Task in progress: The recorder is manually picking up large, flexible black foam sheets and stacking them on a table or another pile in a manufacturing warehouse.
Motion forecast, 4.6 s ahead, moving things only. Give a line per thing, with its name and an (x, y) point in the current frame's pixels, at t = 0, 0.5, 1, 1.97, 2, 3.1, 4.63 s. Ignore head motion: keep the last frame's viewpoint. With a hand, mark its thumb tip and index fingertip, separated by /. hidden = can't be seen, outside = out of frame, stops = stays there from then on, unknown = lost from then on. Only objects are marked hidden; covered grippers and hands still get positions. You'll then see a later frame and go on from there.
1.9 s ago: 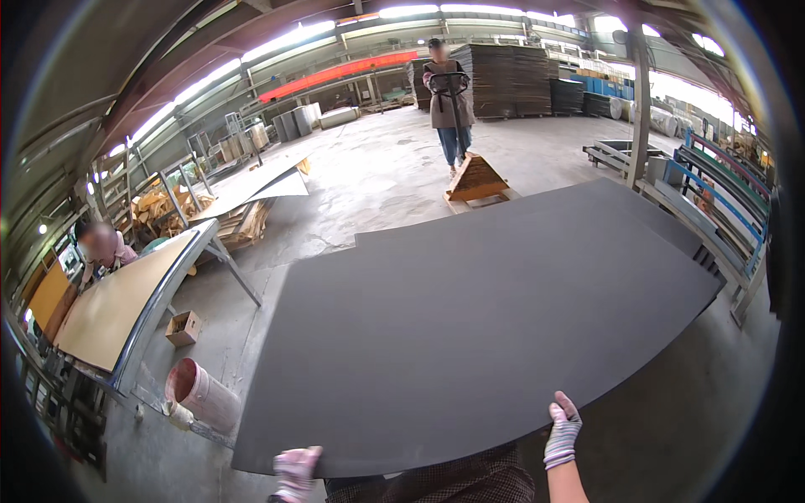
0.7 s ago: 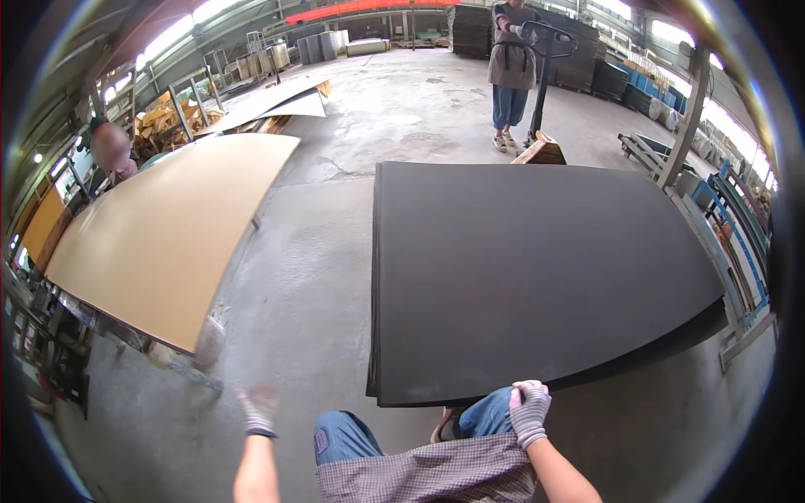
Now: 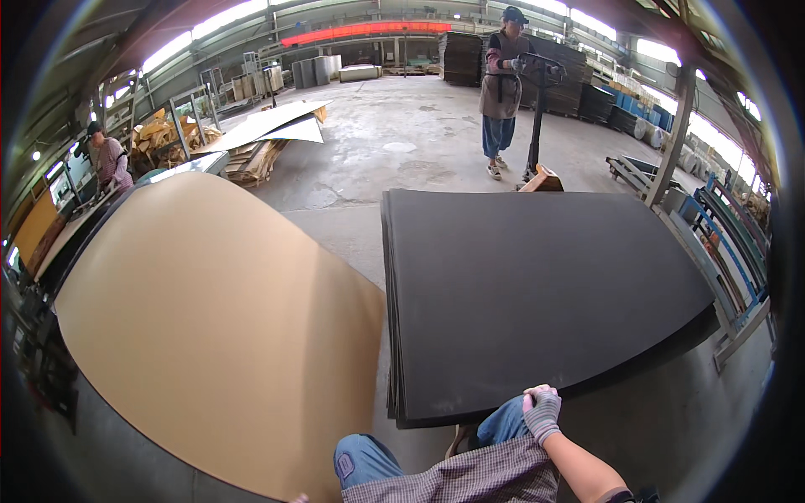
black foam sheet with tan backing: (220, 321) hidden (47, 174) (492, 313) (495, 309) (541, 286) (710, 285)
left hand: (306, 494)/(306, 498) (188, 422)/(182, 407) (502, 419)/(529, 373) (449, 431)/(459, 423) (448, 433)/(458, 427) (297, 393)/(317, 396) (467, 406)/(486, 367)
right hand: (527, 399)/(528, 395) (508, 370)/(513, 344) (275, 25)/(274, 1) (554, 416)/(557, 409) (550, 417)/(553, 409) (530, 402)/(535, 397) (114, 70)/(122, 13)

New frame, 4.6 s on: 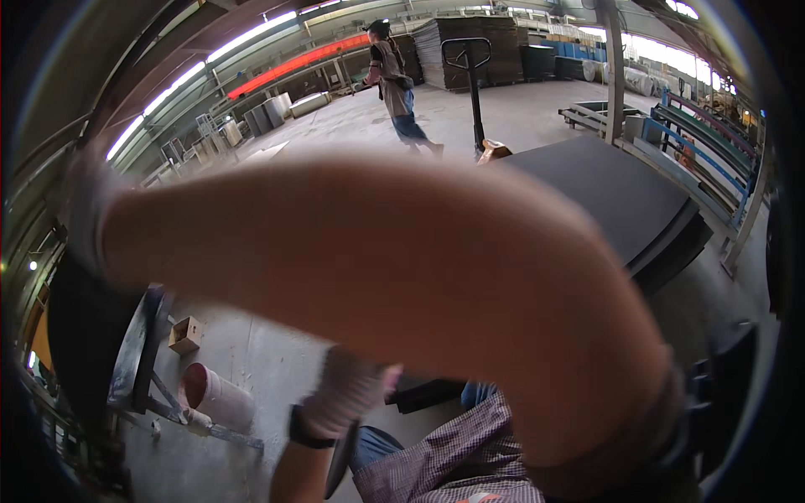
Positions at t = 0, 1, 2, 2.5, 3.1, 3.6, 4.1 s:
black foam sheet with tan backing: (88, 327) (465, 283) (502, 248) (491, 252) stops
black foam sheet with tan backing: hidden (141, 310) (141, 310) (183, 304) (208, 361) (223, 316) (357, 155)
left hand: (382, 365)/(383, 330) (429, 402)/(437, 395) (418, 386)/(416, 372) (205, 417)/(218, 412) (319, 499)/outside (237, 390)/(222, 371) (448, 379)/(463, 335)
right hand: (112, 224)/(99, 194) (548, 379)/(556, 368) (507, 364)/(510, 354) (514, 357)/(515, 353) (514, 352)/(515, 350) (295, 348)/(263, 303) (547, 67)/(544, 56)

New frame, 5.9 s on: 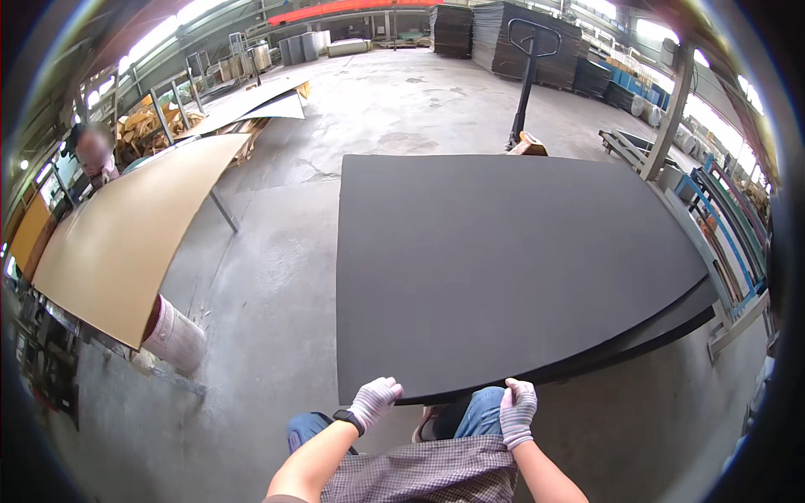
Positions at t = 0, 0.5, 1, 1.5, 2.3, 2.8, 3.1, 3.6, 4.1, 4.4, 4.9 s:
black foam sheet with tan backing: (126, 239) (160, 248) (167, 313) (143, 219) (511, 269) (458, 296) (473, 305) (521, 261) (475, 255) stops
black foam sheet with tan backing: hidden hidden (34, 260) (34, 260) (34, 260) (34, 260) (34, 260) (34, 260) (34, 260) (132, 275) (134, 287)
left hand: (393, 394)/(395, 393) (178, 356)/(190, 352) (249, 462)/(253, 463) (207, 356)/(203, 337) (366, 431)/(385, 420) (378, 439)/(390, 432) (258, 429)/(263, 420) (390, 370)/(396, 364) (235, 382)/(250, 382) (156, 358)/(155, 387) (184, 353)/(186, 363)
right hand: (507, 390)/(508, 382) (491, 397)/(487, 390) (491, 392)/(487, 387) (178, 374)/(141, 326) (566, 382)/(564, 377) (519, 425)/(524, 414) (568, 406)/(574, 396) (521, 377)/(539, 362) (506, 388)/(508, 382) (506, 381)/(510, 376) (510, 375)/(515, 372)

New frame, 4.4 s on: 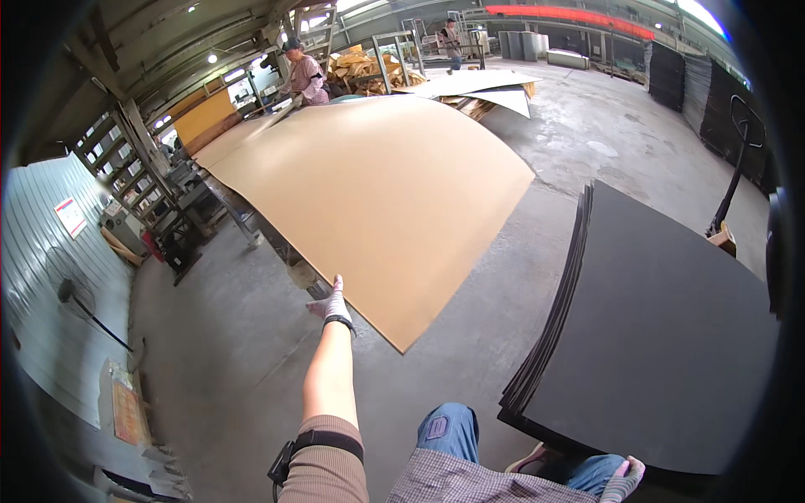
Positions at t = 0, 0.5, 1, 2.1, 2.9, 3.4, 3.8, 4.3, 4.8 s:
black foam sheet with tan backing: (371, 195) (361, 206) (346, 247) (742, 249) (679, 380) (698, 362) (684, 345) (691, 352) (691, 352)
black foam sheet with tan backing: hidden (242, 137) (242, 137) (242, 137) (242, 137) (242, 137) (242, 137) (407, 210) (396, 238)
left hand: (331, 278)/(308, 300) (359, 286)/(353, 294) (337, 411)/(334, 399) (607, 452)/(645, 442) (483, 429)/(504, 430) (537, 410)/(554, 401) (426, 340)/(423, 336) (374, 307)/(365, 306) (312, 331)/(318, 323)

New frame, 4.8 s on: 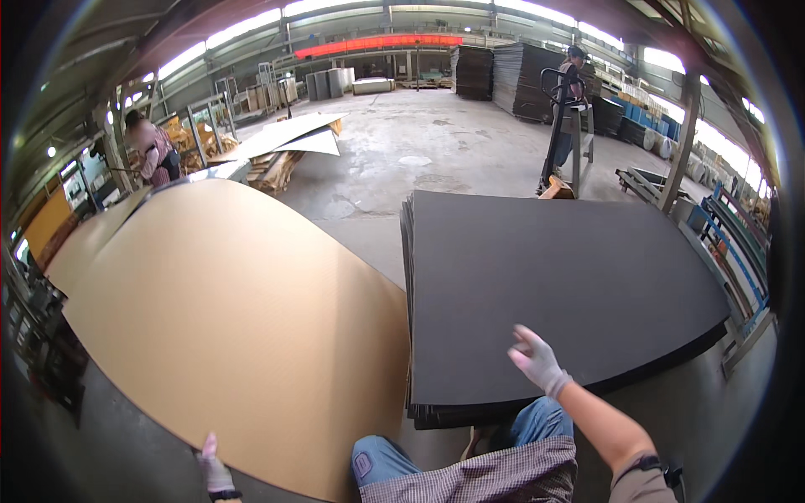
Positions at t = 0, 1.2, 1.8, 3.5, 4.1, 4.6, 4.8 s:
black foam sheet with tan backing: (239, 321) (541, 326) (582, 309) (576, 295) (576, 295) hidden hidden
black foam sheet with tan backing: (88, 245) (88, 245) (88, 245) (229, 332) (306, 76) (514, 324) (512, 325)
left hand: (211, 435)/(212, 425) (464, 437)/(478, 430) (381, 418)/(386, 413) (205, 459)/(209, 452) (517, 429)/(560, 381) (450, 464)/(464, 450) (437, 441)/(448, 429)
right hand: (513, 356)/(518, 330) (600, 447)/(602, 442) (624, 417)/(628, 405) (528, 355)/(525, 345) outside (635, 371)/(626, 376) (608, 425)/(610, 419)

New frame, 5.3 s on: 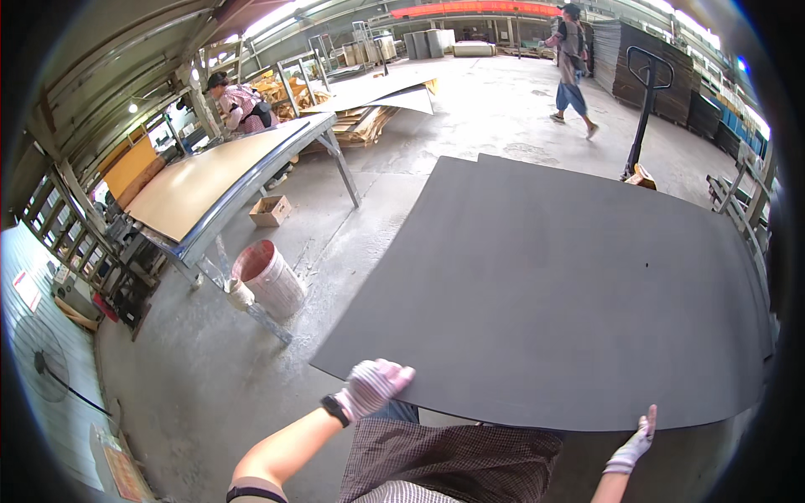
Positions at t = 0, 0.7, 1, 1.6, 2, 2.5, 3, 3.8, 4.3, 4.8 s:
black foam sheet with tan backing: (553, 289) (596, 278) (600, 277) (600, 277) (600, 277) (600, 277) (600, 277) hidden hidden hidden
black foam sheet with tan backing: (201, 182) (201, 182) (201, 182) (262, 229) (274, 266) (236, 58) (586, 265) (556, 286) (539, 277) (554, 277)
left hand: (397, 380)/(409, 370) (384, 351)/(398, 355) (220, 297)/(239, 298) (304, 385)/(297, 382) (233, 383)/(239, 386) (480, 387)/(520, 363) (523, 428)/(559, 413) (387, 375)/(397, 365) (497, 386)/(506, 367) (274, 320)/(276, 322)
right hand: (646, 421)/(654, 406) (604, 396)/(625, 392) (614, 408)/(635, 402) (583, 413)/(599, 400) (578, 384)/(593, 367) (172, 100)/(172, 81) (739, 352)/(750, 338) (637, 432)/(623, 436) (595, 385)/(586, 394) (607, 386)/(599, 396)

